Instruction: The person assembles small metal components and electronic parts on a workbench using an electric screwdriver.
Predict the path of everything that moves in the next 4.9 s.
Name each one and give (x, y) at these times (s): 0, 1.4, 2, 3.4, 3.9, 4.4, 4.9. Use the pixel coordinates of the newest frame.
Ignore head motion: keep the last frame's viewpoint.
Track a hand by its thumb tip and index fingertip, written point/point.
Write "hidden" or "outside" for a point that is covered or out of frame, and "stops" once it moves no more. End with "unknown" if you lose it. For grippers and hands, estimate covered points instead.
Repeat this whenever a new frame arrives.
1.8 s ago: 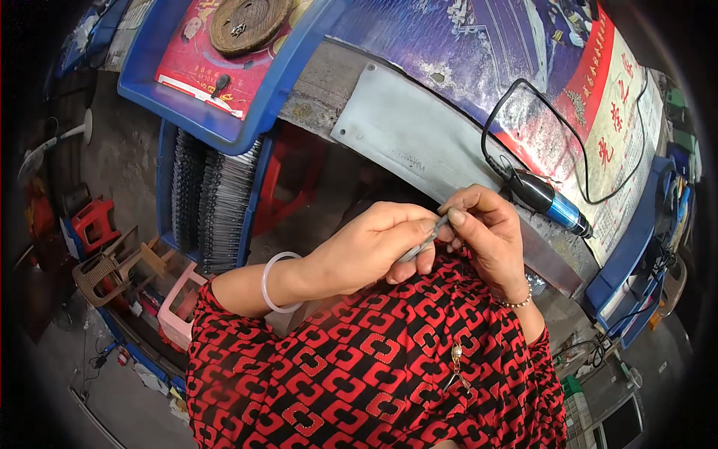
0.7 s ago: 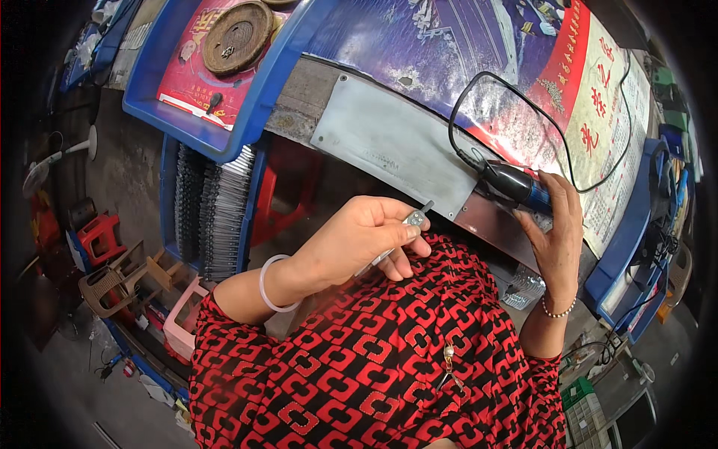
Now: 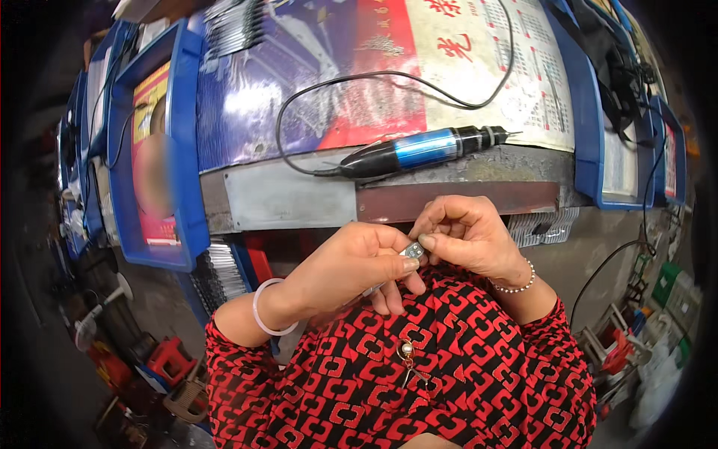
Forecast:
blue and black electric screwdriver: (417, 152) (417, 152) (417, 152) (536, 241) (434, 290) (402, 313) (483, 331)
metal drawing compass: (398, 264) (403, 258) (389, 255) (378, 235) (383, 229) (389, 221) (366, 230)
left hand: (416, 258)/(418, 266) (418, 263)/(418, 266) (407, 254)/(419, 249) (381, 230)/(397, 233) (388, 231)/(401, 243) (398, 224)/(402, 245) (371, 233)/(387, 237)
right hand: (424, 239)/(419, 234) (433, 248)/(424, 238) (437, 222)/(421, 208) (586, 277)/(572, 143) (432, 324)/(474, 225) (411, 339)/(426, 262) (412, 336)/(446, 287)

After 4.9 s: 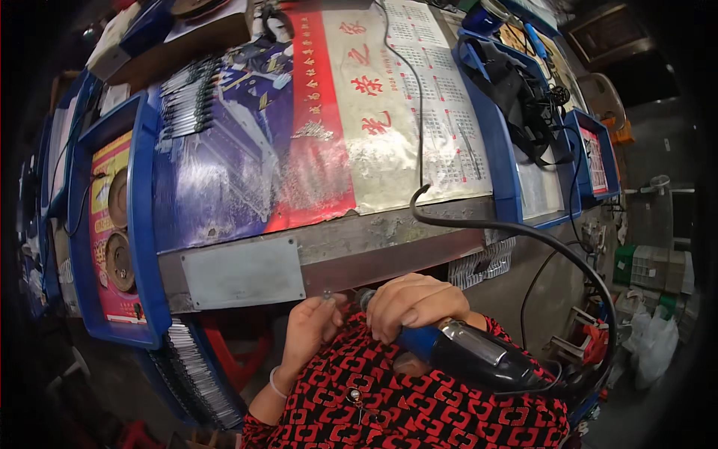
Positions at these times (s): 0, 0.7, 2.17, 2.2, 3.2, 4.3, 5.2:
blue and black electric screwdriver: (443, 345) (395, 299) (366, 324) (355, 326) (308, 330) (314, 331) (340, 252)
left hand: (331, 301)/(344, 302) (322, 288)/(333, 293) (336, 296)/(350, 297) (337, 296)/(351, 298) (341, 296)/(346, 319) (341, 296)/(347, 319) (325, 293)/(344, 291)
right hand: (391, 367)/(409, 321) (397, 326)/(393, 263) (397, 371)/(400, 300) (388, 375)/(386, 308) (340, 374)/(332, 334) (345, 373)/(341, 322) (332, 283)/(327, 242)

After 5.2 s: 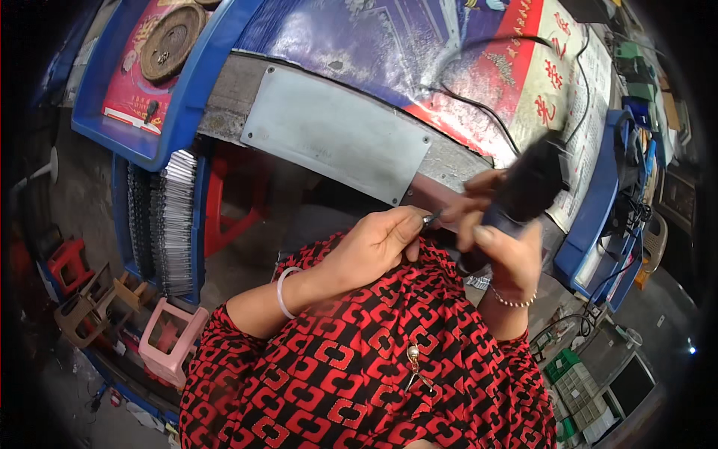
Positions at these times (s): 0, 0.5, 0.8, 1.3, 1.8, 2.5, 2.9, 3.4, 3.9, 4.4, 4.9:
blue and black electric screwdriver: (510, 208) (500, 210) (498, 209) (475, 194) (457, 199) (396, 163) (467, 180) (474, 187) (517, 198) (574, 246) (574, 228)
metal drawing compass: (421, 226) (431, 238) (424, 240) (411, 226) (389, 232) (176, 177) (144, 124) (161, 130) hidden hidden hidden
left hand: (425, 224)/(434, 232) (437, 234)/(434, 240) (436, 239)/(434, 240) (416, 224)/(422, 227) (389, 238)/(396, 229) (167, 178)/(176, 167) (138, 118)/(139, 124) (151, 116)/(152, 120) (93, 217)/(96, 203) outside outside
right hand: (478, 229)/(480, 181) (482, 238)/(458, 198) (483, 233)/(455, 196) (459, 213)/(432, 182) (441, 223)/(420, 183) (384, 198)/(356, 130) (462, 205)/(442, 134) (470, 211)/(451, 141) (500, 227)/(485, 163) (566, 263)/(566, 213) (565, 246)/(559, 198)

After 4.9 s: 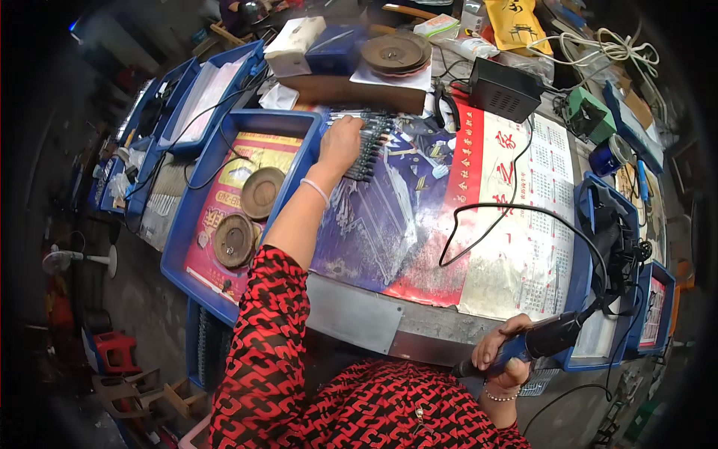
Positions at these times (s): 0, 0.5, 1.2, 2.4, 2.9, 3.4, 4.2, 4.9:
blue and black electric screwdriver: (523, 346) (515, 341) (554, 359) (517, 178) (528, 257) (523, 338) (524, 243) (492, 353)
metal drawing compass: hidden hidden (364, 270) (385, 328) (396, 310) (417, 315) (403, 311) (405, 319)
left hand: (356, 131)/(362, 127) (358, 129)/(361, 128) (368, 239)/(376, 227) (388, 321)/(394, 325) (398, 286)/(415, 282) (422, 290)/(430, 304) (395, 292)/(416, 297) (401, 298)/(412, 310)
right hand: (511, 364)/(508, 326) (501, 358)/(497, 323) (558, 361)/(569, 317) (495, 158)/(512, 148) (538, 239)/(551, 205) (541, 352)/(568, 286) (507, 224)/(527, 205) (509, 379)/(548, 299)

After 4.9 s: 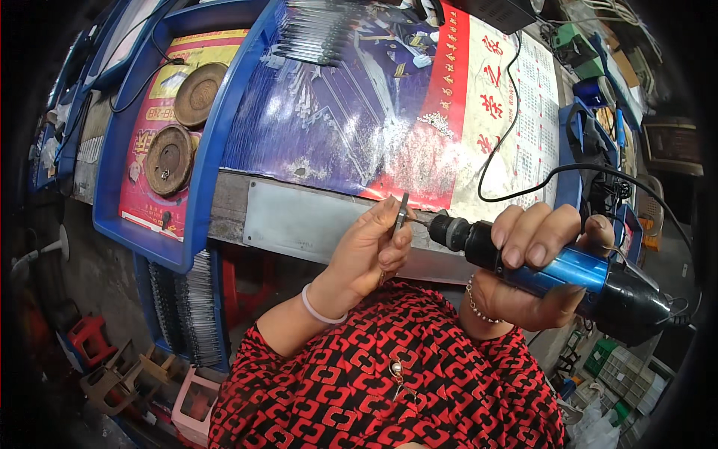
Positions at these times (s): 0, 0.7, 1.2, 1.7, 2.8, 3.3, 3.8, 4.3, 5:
blue and black electric screwdriver: (555, 269) (553, 310) (541, 325) (470, 292) (442, 267) (455, 350) (445, 341) (435, 339) (453, 336)
metal drawing compass: (397, 227) (398, 233) (385, 249) (388, 286) (396, 278) stops
left hand: (389, 201)/(405, 216) (388, 209)/(407, 226) (368, 225)/(392, 247) (395, 291)/(390, 289) (399, 280)/(403, 292) (402, 283)/(410, 289) (404, 286)/(409, 292) (406, 284)/(404, 297) (407, 283)/(405, 298)
right hand: (586, 303)/(614, 207) (556, 352)/(611, 250) (520, 354)/(568, 282) (427, 300)/(445, 263) (415, 292)/(418, 268) (438, 381)/(469, 351) (431, 378)/(450, 336) (414, 364)/(440, 334) (436, 365)/(466, 328)

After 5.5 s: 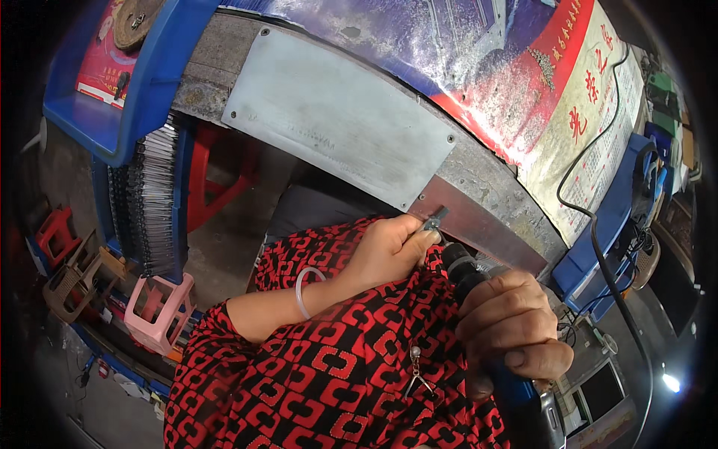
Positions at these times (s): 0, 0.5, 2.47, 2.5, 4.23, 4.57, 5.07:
blue and black electric screwdriver: (507, 365) (508, 363) (513, 366) (514, 367) (500, 176) stops
metal drawing compass: (429, 227) (427, 227) (426, 228) (427, 227) (409, 237) (401, 240) (384, 252)
left hand: (435, 234)/(426, 249) (434, 236)/(424, 252) (433, 235)/(422, 255) (432, 235)/(421, 255) (409, 240)/(419, 230) (398, 245)/(411, 234) (384, 247)/(402, 237)
right hand: (463, 380)/(516, 358) (463, 382)/(515, 352) (471, 392)/(532, 352) (470, 392)/(530, 352) (390, 263)/(390, 263) (385, 266)/(387, 264) (400, 274)/(397, 273)

